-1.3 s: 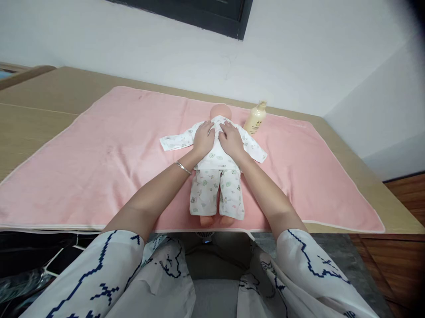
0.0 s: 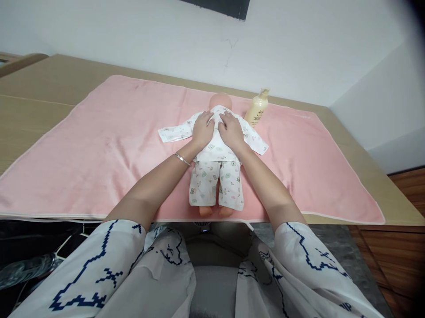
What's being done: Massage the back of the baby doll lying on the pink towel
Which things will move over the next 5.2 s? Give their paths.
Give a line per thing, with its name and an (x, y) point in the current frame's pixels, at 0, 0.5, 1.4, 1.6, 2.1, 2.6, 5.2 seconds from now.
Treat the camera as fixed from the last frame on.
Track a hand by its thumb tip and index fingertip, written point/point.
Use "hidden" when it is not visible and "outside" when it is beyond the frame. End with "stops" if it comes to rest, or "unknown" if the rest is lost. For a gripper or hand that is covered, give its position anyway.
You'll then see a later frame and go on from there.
left hand: (213, 119)/(216, 113) (214, 119)/(216, 113) (227, 93)/(232, 93) (234, 80)/(249, 86) (249, 77)/(259, 86) (215, 89)/(237, 96) (257, 138)/(273, 121)
right hand: (219, 121)/(218, 114) (219, 121)/(217, 114) (258, 100)/(268, 83) (261, 101)/(270, 82) (253, 105)/(258, 87) (242, 93)/(243, 77) (258, 139)/(303, 55)

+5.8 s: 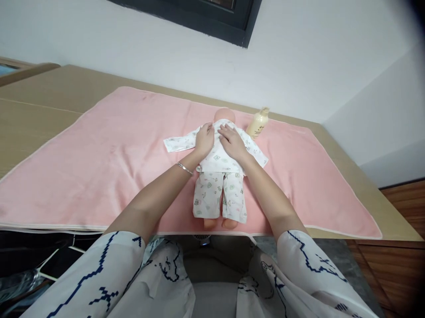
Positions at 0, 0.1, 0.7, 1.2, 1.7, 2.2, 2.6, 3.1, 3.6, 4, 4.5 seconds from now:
left hand: (212, 128)/(215, 125) (214, 130)/(217, 125) (214, 132)/(217, 128) (216, 134)/(220, 127) (217, 134)/(220, 128) (221, 135)/(223, 127) (220, 133)/(219, 124) (222, 135)/(225, 128) (226, 137)/(228, 131) (223, 136)/(228, 132) (223, 137)/(222, 127)
right hand: (221, 136)/(216, 130) (226, 133)/(226, 126) (231, 131)/(233, 126) (230, 130)/(229, 126) (227, 131)/(227, 125) (226, 133)/(226, 127) (229, 135)/(227, 132) (229, 133)/(227, 129) (231, 131)/(230, 136) (229, 135)/(227, 135) (232, 133)/(229, 135)

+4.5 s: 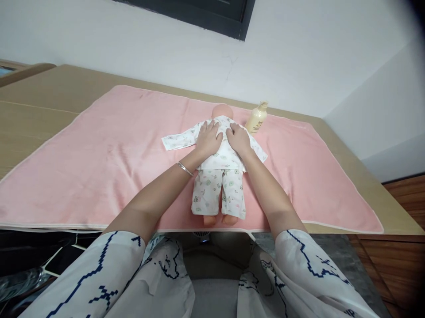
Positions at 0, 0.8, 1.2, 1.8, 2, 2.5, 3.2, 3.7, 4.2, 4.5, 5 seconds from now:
right hand: (229, 129)/(227, 132) (230, 130)/(227, 122) (226, 132)/(224, 134) (227, 131)/(224, 126) (226, 133)/(223, 135) (226, 129)/(225, 120) (227, 129)/(226, 121) (226, 129)/(224, 123) (227, 130)/(224, 128) (225, 132)/(224, 128) (227, 130)/(226, 124)

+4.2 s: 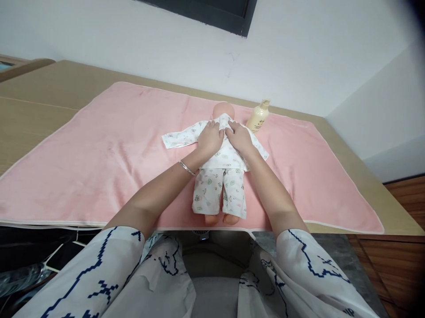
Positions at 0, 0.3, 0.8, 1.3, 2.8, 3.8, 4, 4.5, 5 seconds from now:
left hand: (222, 130)/(221, 125) (221, 129)/(218, 123) (221, 132)/(220, 123) (221, 131)/(219, 123) (219, 97)/(229, 102) (233, 94)/(250, 105) (221, 84)/(239, 89) (213, 90)/(252, 87) (205, 90)/(240, 88)
right hand: (228, 129)/(225, 126) (227, 130)/(225, 127) (229, 128)/(228, 122) (226, 129)/(227, 121) (253, 107)/(251, 88) (249, 99)/(247, 86) (222, 104)/(225, 83) (219, 124)/(222, 80) (208, 148)/(210, 90)

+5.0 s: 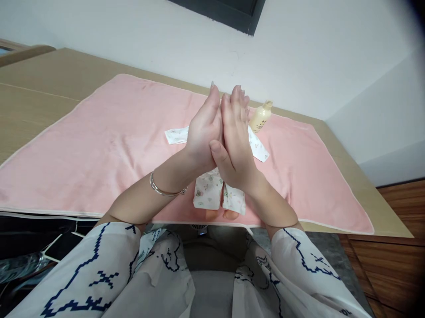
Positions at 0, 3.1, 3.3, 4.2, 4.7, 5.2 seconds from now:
baby doll in white patterned pajamas: (220, 172) (220, 172) (226, 155) stops
left hand: (215, 88)/(248, 87) (232, 115)/(237, 112) (218, 116)/(222, 114) (217, 128)/(220, 122) stops
right hand: (216, 144)/(221, 89) (245, 118)/(271, 77) (223, 123)/(219, 106) (227, 127)/(224, 120) stops

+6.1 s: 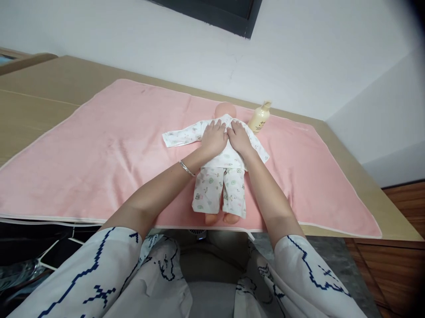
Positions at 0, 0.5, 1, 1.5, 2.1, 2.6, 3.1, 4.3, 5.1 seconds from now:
right hand: (229, 127)/(228, 124) (229, 125)/(225, 126) (225, 133)/(224, 133) (229, 127)/(227, 122) (229, 128)/(229, 121) (229, 127)/(227, 121) (226, 133)/(224, 131) (230, 127)/(228, 126) (230, 128)/(229, 124)

